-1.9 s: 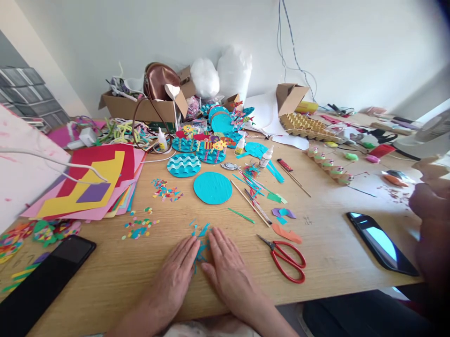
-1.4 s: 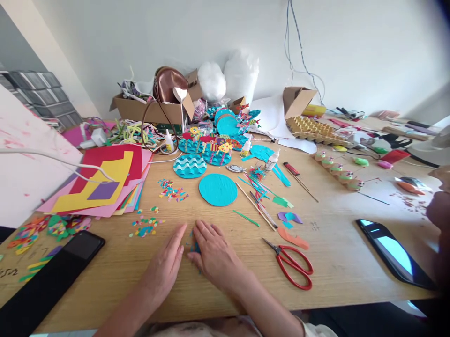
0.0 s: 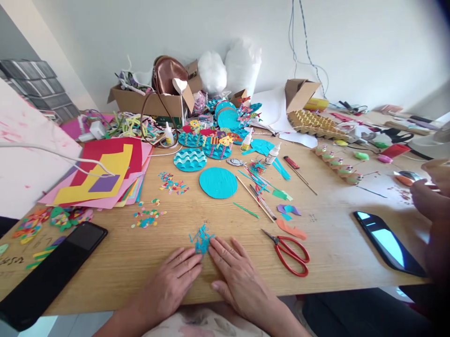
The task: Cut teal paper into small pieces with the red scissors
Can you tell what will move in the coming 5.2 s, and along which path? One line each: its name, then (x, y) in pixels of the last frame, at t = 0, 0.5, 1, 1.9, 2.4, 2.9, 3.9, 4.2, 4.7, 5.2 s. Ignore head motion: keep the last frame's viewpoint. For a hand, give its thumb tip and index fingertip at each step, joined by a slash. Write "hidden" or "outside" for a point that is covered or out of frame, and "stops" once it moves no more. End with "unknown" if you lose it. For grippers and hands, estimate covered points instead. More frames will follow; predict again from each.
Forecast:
bunch of teal paper scraps: (202, 241) (200, 237) (200, 238) (200, 240) (200, 236) (200, 232) stops
left hand: (188, 277)/(204, 268) (185, 270)/(201, 260) (165, 246)/(181, 236) (166, 234)/(180, 227) (184, 236)/(193, 226) (189, 239)/(195, 232) (181, 227)/(190, 228) (181, 229)/(190, 230) (186, 238)/(194, 236) (183, 238)/(192, 236)
right hand: (215, 287)/(209, 250) (212, 286)/(203, 251) (187, 257)/(185, 230) (198, 258)/(196, 224) (213, 246)/(212, 227) (217, 238)/(213, 228) (199, 244)/(197, 221) (201, 241)/(197, 222) (199, 239)/(199, 225) (204, 233)/(201, 233)

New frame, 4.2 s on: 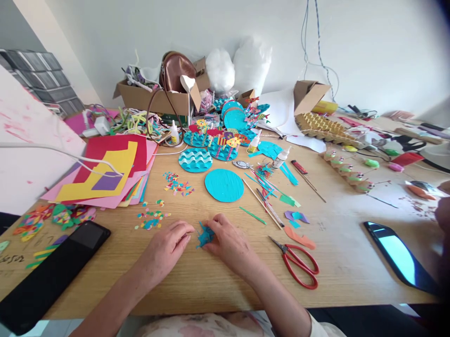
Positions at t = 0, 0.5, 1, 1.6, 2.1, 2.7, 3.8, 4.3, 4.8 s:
bunch of teal paper scraps: (205, 235) (205, 235) (203, 236) (201, 235) (212, 230) (280, 173) (266, 169) stops
left hand: (187, 234)/(195, 235) (191, 243)/(199, 241) (188, 243)/(198, 241) (187, 232)/(196, 231) (189, 221)/(193, 223) (201, 220)/(208, 221) stops
right hand: (206, 246)/(202, 226) (204, 244)/(203, 229) (209, 238)/(206, 238) (212, 236)/(204, 236) (213, 229)/(213, 229) (274, 171)/(277, 174) (268, 167)/(270, 164) (264, 167)/(264, 164) (261, 169)/(262, 165)

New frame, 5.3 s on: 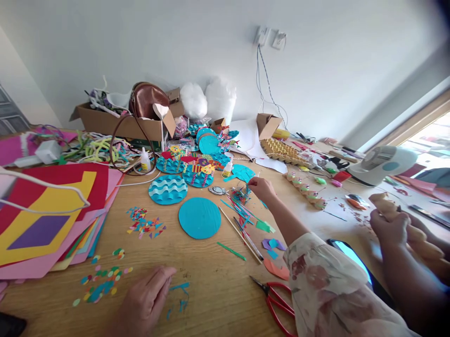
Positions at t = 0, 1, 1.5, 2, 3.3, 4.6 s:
pointed teal paper piece: (246, 189) (256, 188) (236, 199) (192, 235) (181, 244) (166, 246)
left hand: (171, 280)/(178, 273) (167, 274)/(173, 277) (192, 246)/(196, 238) (194, 233)/(190, 236) (178, 239)/(176, 241) (163, 249)/(161, 252)
right hand: (247, 184)/(248, 183) (262, 178)/(260, 180) (237, 197)/(240, 195) (194, 236)/(192, 233) (185, 259)/(187, 253) (240, 190)/(242, 190)

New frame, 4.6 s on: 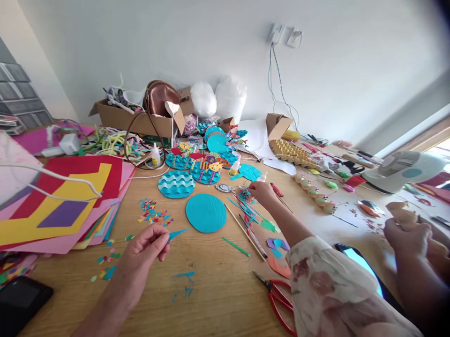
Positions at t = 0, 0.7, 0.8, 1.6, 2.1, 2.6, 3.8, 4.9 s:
small bunch of teal paper slivers: (186, 283) (186, 283) (186, 283) (179, 291) (180, 291) (180, 291) (180, 287) (181, 286)
pointed teal paper piece: (175, 234) (167, 236) (165, 234) (162, 240) stops
left hand: (172, 236)/(171, 239) (161, 239)/(159, 239) (160, 237)/(159, 238) (158, 244)/(158, 246) stops
right hand: (246, 188)/(249, 189) (244, 196)/(243, 196) (230, 226)/(225, 223) (173, 335)/(171, 293) (207, 327)/(202, 289) (189, 323)/(192, 276) (180, 297)/(178, 282) (189, 280)/(185, 288)

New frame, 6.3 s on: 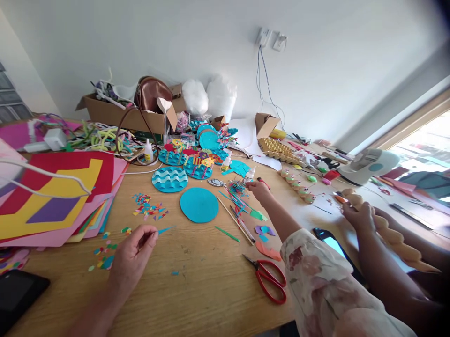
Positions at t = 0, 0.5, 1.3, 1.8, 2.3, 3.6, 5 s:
right hand: (244, 184)/(244, 182) (206, 258)/(184, 262) (205, 282)/(201, 258) (195, 278)/(191, 263) (186, 290)/(182, 267) (184, 269)/(181, 275) (218, 203)/(214, 205)

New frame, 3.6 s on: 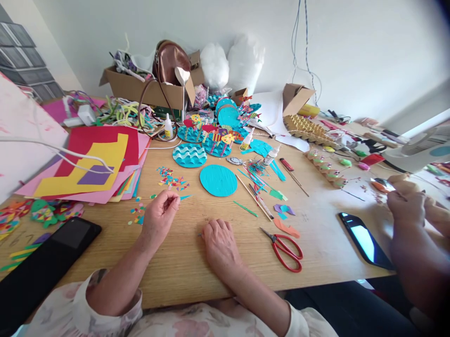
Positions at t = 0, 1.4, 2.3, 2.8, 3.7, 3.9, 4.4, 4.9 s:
red-handled scissors: (282, 248) hidden hidden (286, 254) (235, 246) stops
pointed teal paper piece: (184, 198) (192, 200) (206, 220) (206, 217) (217, 219) (219, 221) (214, 220) (214, 223)
left hand: (179, 200)/(179, 202) (189, 199)/(187, 204) (203, 220)/(199, 226) (209, 221)/(204, 222) (212, 219)/(210, 224) (214, 223)/(210, 225) stops
right hand: (206, 233)/(202, 237) (240, 177)/(234, 180) (257, 226)/(254, 232) (289, 258)/(288, 261) (225, 244)/(233, 252) stops

